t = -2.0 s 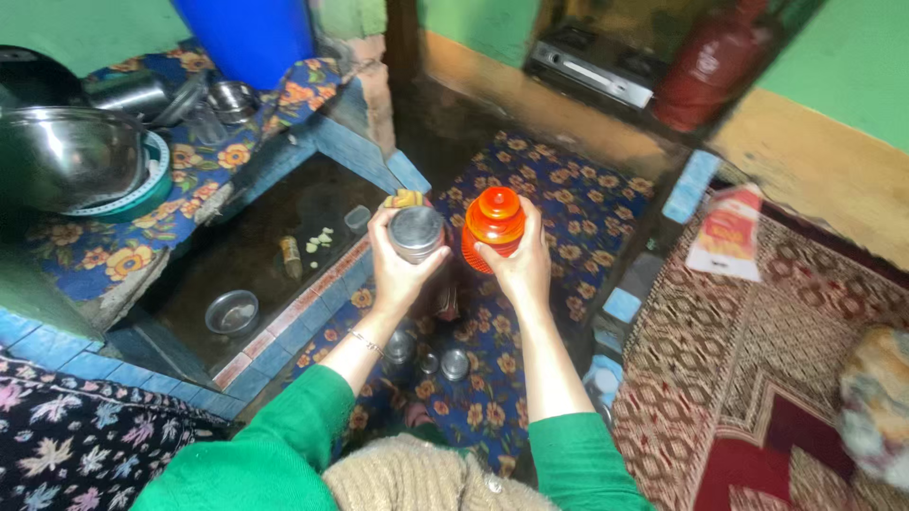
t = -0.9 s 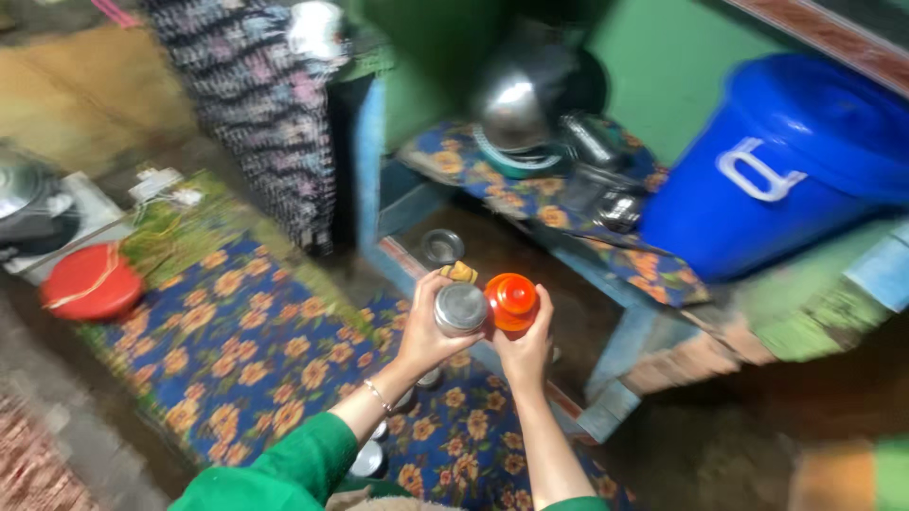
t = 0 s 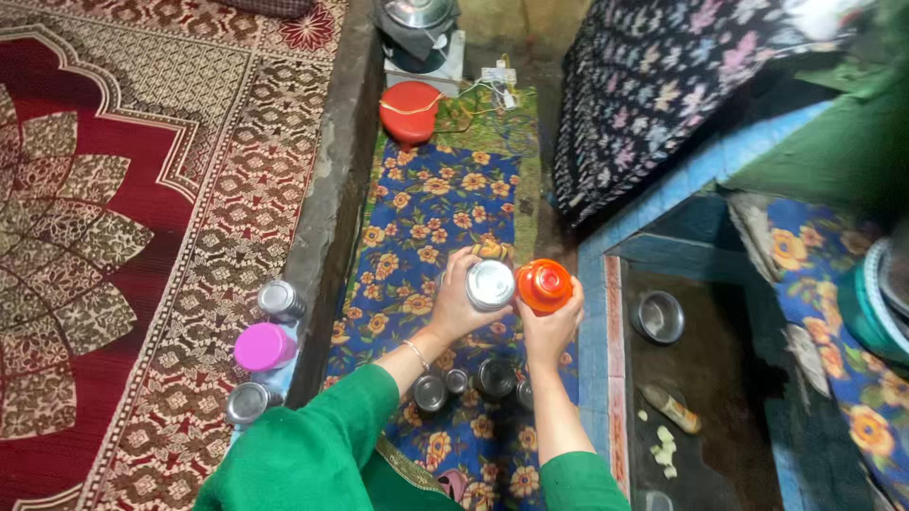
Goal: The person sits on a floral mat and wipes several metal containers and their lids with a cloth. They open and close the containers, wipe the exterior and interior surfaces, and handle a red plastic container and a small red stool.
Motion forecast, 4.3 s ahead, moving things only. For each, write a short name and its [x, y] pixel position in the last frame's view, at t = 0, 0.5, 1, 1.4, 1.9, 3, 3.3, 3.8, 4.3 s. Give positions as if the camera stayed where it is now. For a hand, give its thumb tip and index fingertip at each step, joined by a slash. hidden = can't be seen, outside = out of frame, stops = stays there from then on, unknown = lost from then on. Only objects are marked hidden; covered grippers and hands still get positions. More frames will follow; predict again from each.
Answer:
small steel jar: [490, 285] [467, 253] [454, 269] [469, 301] [483, 300] hidden hidden hidden hidden
orange-red plastic container: [543, 285] [504, 266] [492, 280] [503, 301] [508, 302] hidden hidden hidden [492, 273]
brown striped cloth: [490, 250] [430, 224] [430, 248] [446, 248] stops
left hand: [508, 308]/[477, 260] [478, 267]/[457, 233] [465, 279]/[449, 254] [470, 312]/[467, 287] [480, 311]/[482, 286] [485, 276]/[493, 258] [485, 277]/[496, 260] [481, 276]/[492, 261] [461, 261]/[472, 245]
right hand: [516, 296]/[573, 279] [484, 271]/[524, 264] [479, 279]/[509, 279] [490, 300]/[520, 303] [496, 304]/[522, 306] [487, 276]/[499, 262] [487, 278]/[500, 264] [483, 280]/[496, 265] [464, 264]/[475, 248]

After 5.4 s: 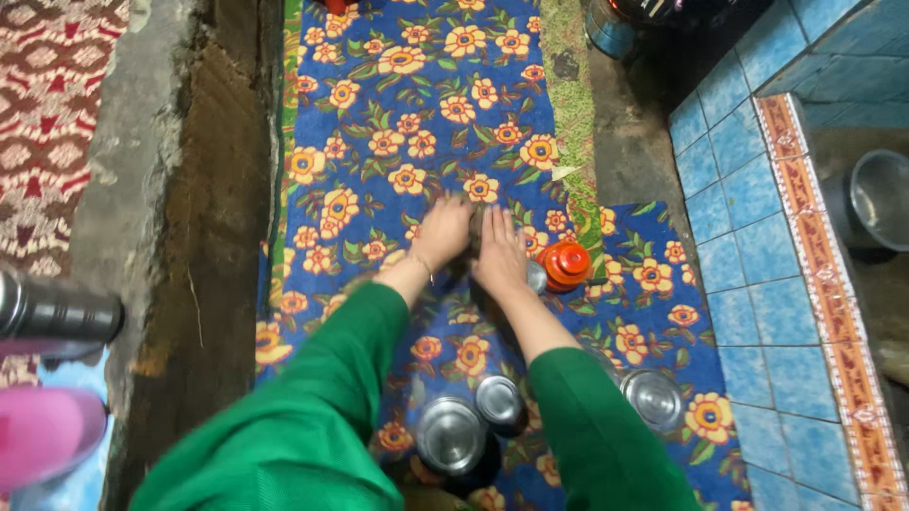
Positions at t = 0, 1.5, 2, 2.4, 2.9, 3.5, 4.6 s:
brown striped cloth: [473, 236] [333, 60] [383, 73] [404, 54] [405, 61] [446, 98] outside
red plastic stool: [337, 4] [337, 4] [337, 4] outside outside outside outside
left hand: [462, 224]/[469, 215] [437, 114]/[439, 82] [433, 64]/[409, 51] [405, 12]/[408, 15] outside [401, 14]/[401, 14] [452, 91]/[490, 118]
right hand: [477, 264]/[492, 211] [447, 127]/[444, 89] [455, 133]/[454, 100] [453, 143]/[460, 108] [453, 147]/[459, 112] [495, 137]/[494, 116] [571, 38]/[590, 45]

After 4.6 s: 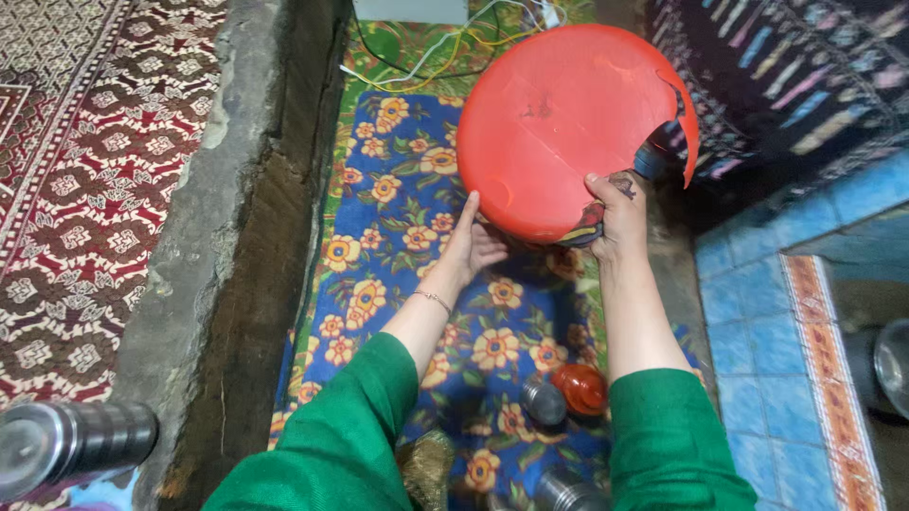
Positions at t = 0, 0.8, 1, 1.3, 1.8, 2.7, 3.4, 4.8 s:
brown striped cloth: [596, 216] outside hidden hidden hidden [584, 502] [549, 458] [601, 493]
red plastic stool: [571, 131] outside hidden hidden hidden hidden hidden outside
large steel canister: [565, 494] [565, 494] [565, 494] [565, 494] [565, 494] [565, 494] [565, 494] [526, 447]
left hand: [474, 198]/[506, 223] [506, 462]/[501, 441] [514, 480]/[512, 477] [538, 411]/[540, 405] [554, 374]/[557, 371] [571, 423]/[576, 372] [538, 424]/[539, 394] [522, 502]/[533, 444]
right hand: [592, 178]/[608, 187] outside outside outside outside [582, 500]/[594, 473] [529, 426]/[558, 402] [609, 471]/[628, 457]

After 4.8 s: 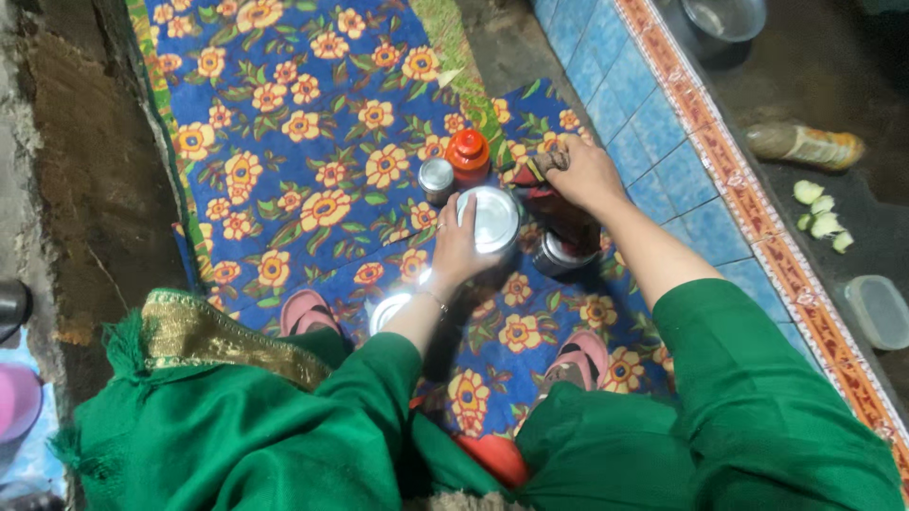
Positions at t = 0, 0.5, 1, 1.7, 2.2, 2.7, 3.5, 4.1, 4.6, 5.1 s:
brown striped cloth: [557, 199] [551, 210] [546, 214] [548, 215] [556, 218] [567, 233] [537, 224] [537, 232] [503, 266] [533, 253]
large steel canister: [489, 223] [483, 225] [484, 221] [484, 217] [486, 217] [490, 220] [473, 214] [469, 218] [470, 245] [473, 246]
left hand: [496, 259]/[471, 195] [495, 256]/[461, 188] [498, 255]/[466, 190] [495, 249]/[463, 184] [501, 257]/[462, 187] [495, 257]/[461, 188] [480, 256]/[450, 183] [478, 254]/[445, 183] [477, 280]/[443, 213] [480, 289]/[453, 215]
right hand: [551, 170]/[564, 147] [490, 244]/[489, 224] [482, 236]/[483, 222] [480, 231]/[480, 214] [485, 203]/[486, 190] [493, 219]/[497, 206] [464, 214]/[467, 208] [474, 230]/[474, 219] [498, 237]/[499, 227] [477, 242]/[479, 232]

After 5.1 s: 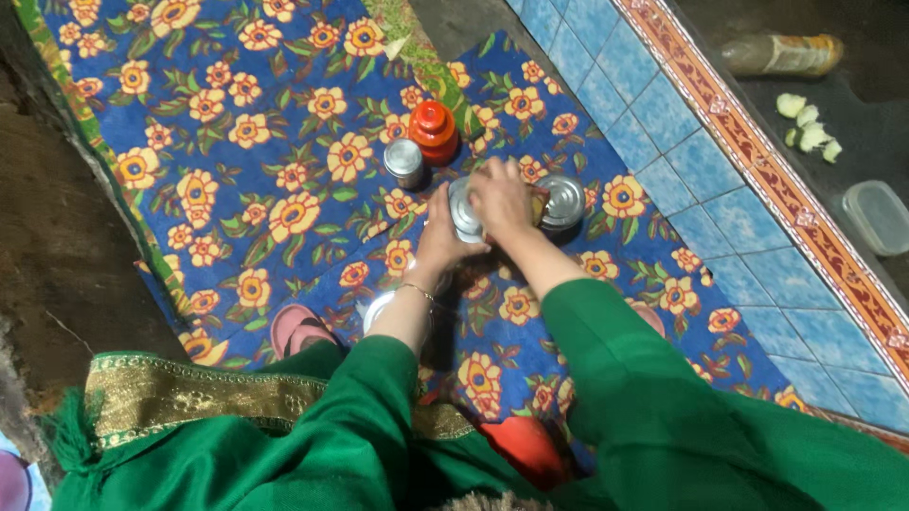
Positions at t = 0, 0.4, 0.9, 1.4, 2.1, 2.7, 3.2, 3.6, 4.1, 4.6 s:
brown striped cloth: [533, 203] [525, 202] [503, 230] [502, 214] [487, 185] [481, 186] [486, 189] [481, 198] [494, 190] [493, 179]
large steel canister: [470, 210] [465, 216] [470, 213] [467, 204] [460, 198] [460, 189] [467, 207] [467, 214] [468, 206] [470, 204]
left hand: [488, 253]/[443, 185] [493, 249]/[446, 185] [492, 250]/[445, 189] [492, 238]/[447, 178] [492, 238]/[444, 174] [456, 182]/[437, 164] [467, 200]/[458, 180] stops
right hand: [473, 206]/[473, 194] [460, 200]/[456, 191] [478, 215]/[475, 205] [488, 201]/[488, 193] [480, 180]/[479, 169] [476, 209]/[472, 192] [473, 192]/[472, 182] [476, 201]/[473, 194] [490, 206]/[487, 196] [486, 192]/[483, 183]

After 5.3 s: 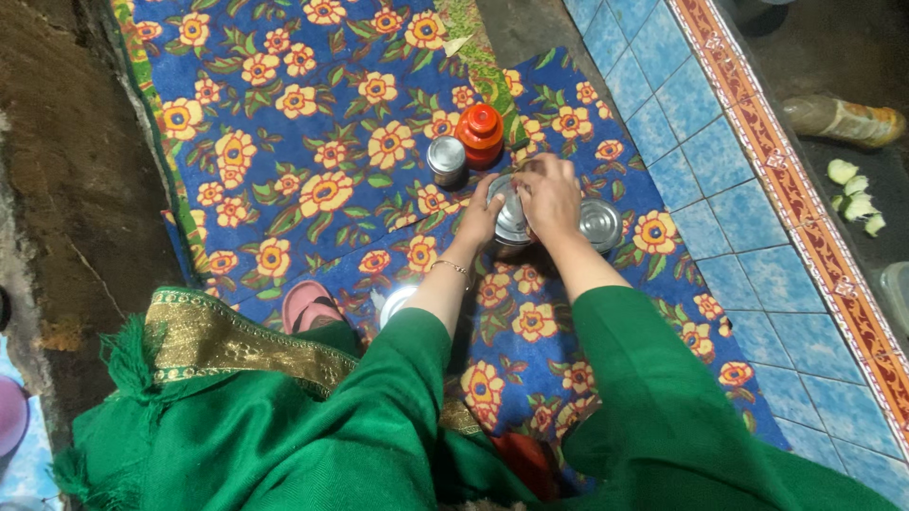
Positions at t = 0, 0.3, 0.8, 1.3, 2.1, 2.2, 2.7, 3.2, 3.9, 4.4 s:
brown striped cloth: [528, 177] [525, 174] [524, 177] [522, 179] [569, 217] [570, 219] [543, 197] [528, 194] [531, 205] [534, 202]
large steel canister: [511, 213] [505, 212] [506, 213] [504, 212] [512, 227] stops
left hand: [501, 197]/[496, 176] [501, 196]/[495, 175] [499, 199]/[494, 178] [499, 198]/[493, 177] [456, 176]/[457, 157] [460, 180]/[459, 168] [498, 206]/[499, 197] [495, 205]/[501, 197] stops
right hand: [515, 194]/[512, 180] [517, 190]/[514, 179] [518, 194]/[515, 180] [516, 195]/[511, 185] [605, 165]/[600, 158] [576, 178]/[579, 169] [527, 214]/[526, 204] [517, 207]/[518, 197] [516, 230]/[514, 220] [517, 230]/[516, 221]

